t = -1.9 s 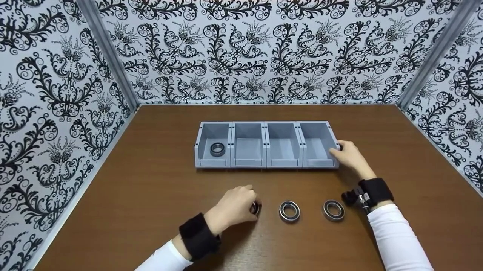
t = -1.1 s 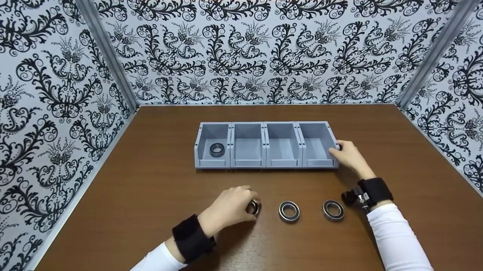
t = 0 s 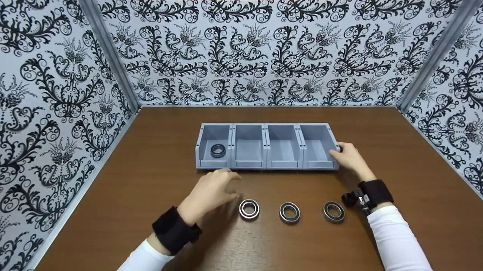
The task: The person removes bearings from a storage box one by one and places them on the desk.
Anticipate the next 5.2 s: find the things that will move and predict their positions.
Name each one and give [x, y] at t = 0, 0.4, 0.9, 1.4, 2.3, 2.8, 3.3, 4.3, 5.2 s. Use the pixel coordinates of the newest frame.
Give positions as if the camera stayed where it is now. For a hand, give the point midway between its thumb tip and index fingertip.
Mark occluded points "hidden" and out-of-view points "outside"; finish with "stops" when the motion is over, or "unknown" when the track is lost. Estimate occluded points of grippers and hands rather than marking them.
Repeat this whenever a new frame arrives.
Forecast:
left hand: [240, 189] [235, 178] [229, 165] [224, 159] [222, 154] stops

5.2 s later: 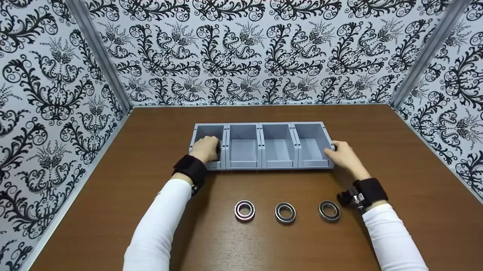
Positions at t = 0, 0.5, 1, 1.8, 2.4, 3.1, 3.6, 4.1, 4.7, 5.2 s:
left hand: [216, 155] [216, 155] [215, 155] [218, 150] [217, 148] [217, 145] [217, 145] [216, 146] [214, 149] [213, 151]

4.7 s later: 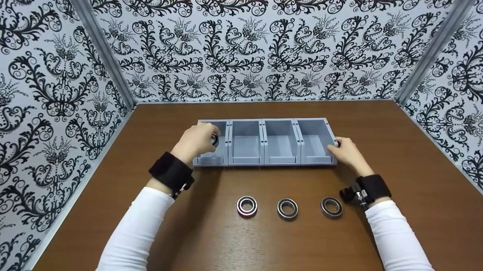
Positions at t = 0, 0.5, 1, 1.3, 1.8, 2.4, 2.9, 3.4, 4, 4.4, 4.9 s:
steel ball bearing: [214, 140] [213, 144] [212, 149] [211, 153] [210, 158] [209, 167] [208, 174] [209, 182] [208, 190] [207, 195] [206, 200]
left hand: [216, 145] [216, 146] [215, 153] [213, 157] [213, 163] [213, 171] [212, 178] [212, 187] [210, 197] [209, 201] [209, 208]

